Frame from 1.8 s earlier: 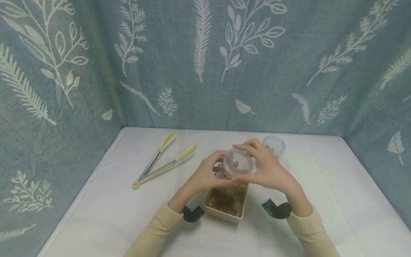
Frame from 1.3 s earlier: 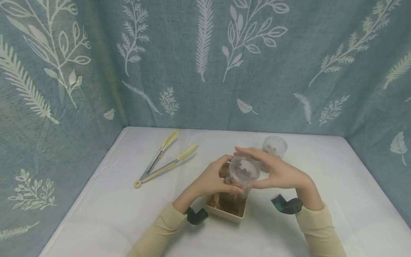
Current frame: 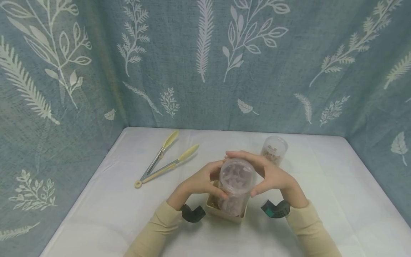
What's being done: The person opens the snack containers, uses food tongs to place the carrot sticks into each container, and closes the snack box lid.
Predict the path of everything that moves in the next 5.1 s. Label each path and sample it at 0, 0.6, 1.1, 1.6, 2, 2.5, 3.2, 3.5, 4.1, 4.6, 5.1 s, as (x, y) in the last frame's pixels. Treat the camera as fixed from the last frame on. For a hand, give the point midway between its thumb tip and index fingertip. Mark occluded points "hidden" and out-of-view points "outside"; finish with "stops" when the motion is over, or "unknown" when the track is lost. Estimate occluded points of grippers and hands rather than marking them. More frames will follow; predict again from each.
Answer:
clear plastic snack jar: (234, 193) (234, 196) (231, 205) (231, 197) (228, 210) (234, 195) (234, 202) (234, 176) stops
clear round jar lid: (238, 176) (236, 178) (234, 184) (233, 176) (231, 186) (235, 174) (236, 183) (234, 159) (238, 160) stops
left hand: (225, 178) (223, 182) (220, 183) (218, 181) (218, 184) (222, 179) (222, 183) (224, 166) stops
right hand: (231, 170) (227, 175) (225, 181) (223, 173) (223, 183) (225, 171) (228, 175) (231, 158) (227, 157) (228, 161) (226, 163)

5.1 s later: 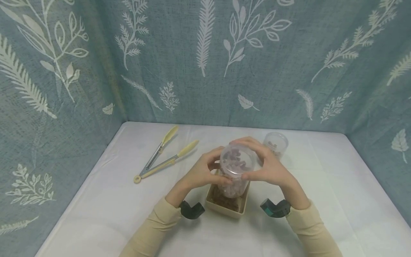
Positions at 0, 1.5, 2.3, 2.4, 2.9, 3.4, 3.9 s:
clear plastic snack jar: (235, 176) (227, 158) (237, 174) (237, 173) (231, 162) (225, 154) (228, 160)
clear round jar lid: (239, 160) (234, 144) (242, 159) (241, 159) (235, 148) (232, 144) (231, 145)
left hand: (226, 164) (222, 150) (228, 163) (228, 163) (225, 153) (220, 149) (220, 149)
right hand: (226, 159) (222, 144) (233, 155) (231, 156) (225, 146) (223, 143) (233, 139)

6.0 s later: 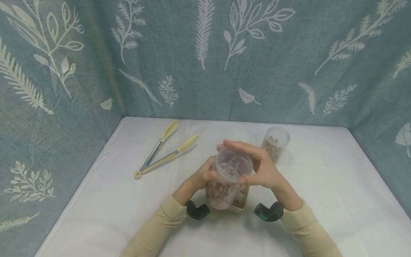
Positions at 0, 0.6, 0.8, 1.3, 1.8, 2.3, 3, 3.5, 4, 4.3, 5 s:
clear plastic snack jar: (225, 184) (226, 183) (226, 183) (228, 172) (228, 160) (228, 157) (235, 172) (234, 175) (229, 161) (229, 156) (235, 178)
clear round jar lid: (234, 163) (234, 164) (234, 163) (234, 155) (234, 151) (234, 147) (240, 157) (238, 162) (233, 150) (232, 147) (239, 164)
left hand: (217, 166) (217, 165) (217, 165) (219, 156) (223, 152) (223, 150) (228, 158) (228, 163) (225, 153) (223, 148) (229, 165)
right hand: (222, 158) (223, 158) (222, 158) (222, 149) (223, 147) (223, 144) (231, 148) (221, 162) (219, 149) (219, 145) (229, 157)

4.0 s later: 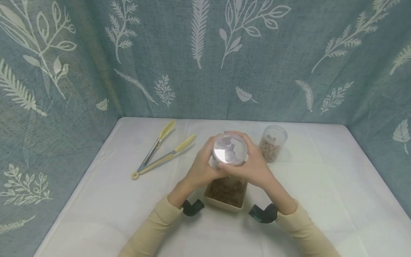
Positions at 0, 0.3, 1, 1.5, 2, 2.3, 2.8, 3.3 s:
clear plastic snack jar: (226, 160) (226, 156) (231, 177) (232, 185) (230, 168) (229, 163) (229, 143) (231, 134)
clear round jar lid: (230, 149) (229, 146) (235, 163) (235, 170) (232, 156) (231, 151) (230, 133) (232, 124)
left hand: (222, 152) (220, 148) (225, 165) (225, 173) (225, 159) (222, 152) (221, 136) (222, 127)
right hand: (215, 148) (215, 145) (226, 156) (224, 171) (221, 156) (221, 150) (226, 133) (227, 124)

